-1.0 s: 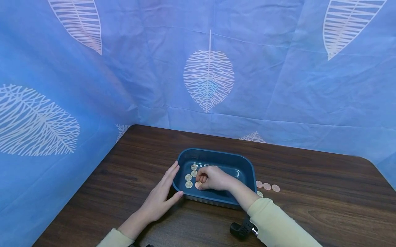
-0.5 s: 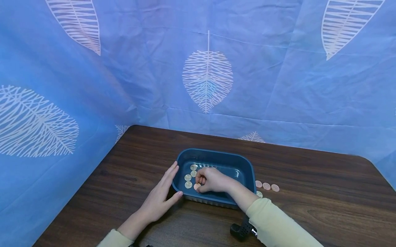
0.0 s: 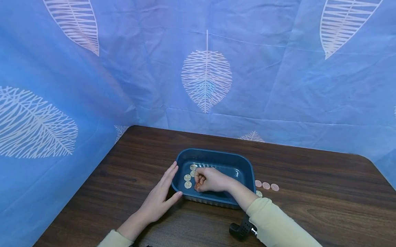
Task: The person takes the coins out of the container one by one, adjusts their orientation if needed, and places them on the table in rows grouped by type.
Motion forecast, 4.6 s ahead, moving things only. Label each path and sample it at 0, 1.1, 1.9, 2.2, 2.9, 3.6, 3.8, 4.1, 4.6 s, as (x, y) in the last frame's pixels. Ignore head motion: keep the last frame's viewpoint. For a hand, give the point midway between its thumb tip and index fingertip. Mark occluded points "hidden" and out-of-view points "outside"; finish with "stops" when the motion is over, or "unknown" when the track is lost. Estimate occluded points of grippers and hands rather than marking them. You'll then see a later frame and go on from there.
copper coin: (197, 187) (215, 179) (263, 176) (275, 181) (283, 188) stops
right hand: (202, 187) (218, 175) (267, 172) (279, 177) (286, 187) (287, 187) (287, 181) (267, 168) (210, 169)

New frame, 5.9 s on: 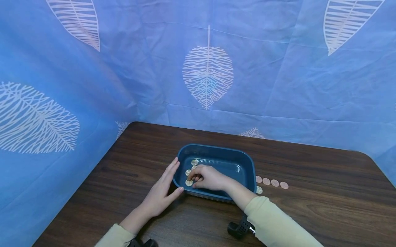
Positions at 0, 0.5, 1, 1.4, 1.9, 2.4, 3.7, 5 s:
gold coin: (189, 183) (190, 185) (190, 187) (192, 187) (193, 184) (228, 172) (269, 194) (270, 194)
right hand: (194, 183) (195, 186) (194, 188) (196, 188) (194, 182) (230, 172) (275, 191) (201, 164)

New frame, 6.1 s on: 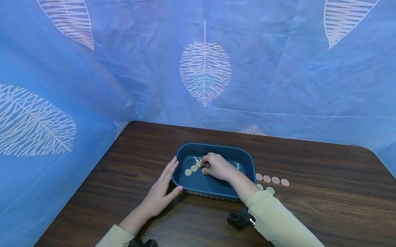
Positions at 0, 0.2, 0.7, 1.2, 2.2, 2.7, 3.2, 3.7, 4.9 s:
copper coin: (205, 165) (207, 167) (206, 174) (206, 176) (206, 175) (238, 165) (274, 171) (296, 186) (296, 187)
right hand: (205, 170) (206, 171) (208, 175) (209, 177) (208, 175) (239, 164) (275, 170) (296, 184) (295, 188)

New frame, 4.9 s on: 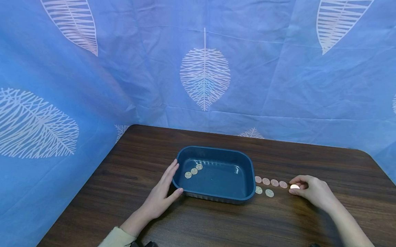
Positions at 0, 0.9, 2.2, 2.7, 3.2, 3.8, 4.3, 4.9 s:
gold coin: (199, 167) (199, 167) hidden hidden (198, 168) (200, 177) stops
right hand: (293, 188) (293, 188) (199, 168) (196, 174) (200, 176) (202, 178) stops

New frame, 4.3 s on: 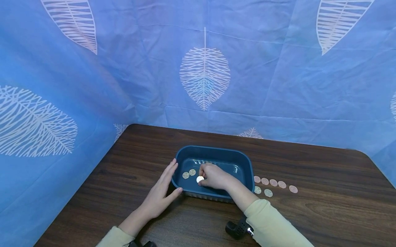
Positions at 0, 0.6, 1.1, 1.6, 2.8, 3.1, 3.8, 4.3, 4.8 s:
gold coin: (200, 180) (199, 177) (223, 171) (258, 179) (278, 195) stops
right hand: (204, 181) (201, 181) (225, 172) (261, 176) (282, 194) (282, 195) (279, 184) (239, 167) (200, 169)

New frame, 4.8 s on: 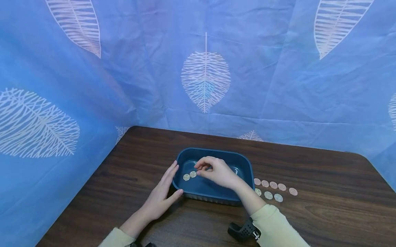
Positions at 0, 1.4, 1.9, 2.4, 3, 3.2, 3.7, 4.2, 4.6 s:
gold coin: (193, 174) (197, 180) (199, 181) (200, 183) (201, 180) (214, 172) (267, 179) (288, 196) (289, 197)
right hand: (201, 170) (200, 180) (203, 181) (204, 184) (205, 179) (219, 172) (270, 176) (290, 192) (291, 196)

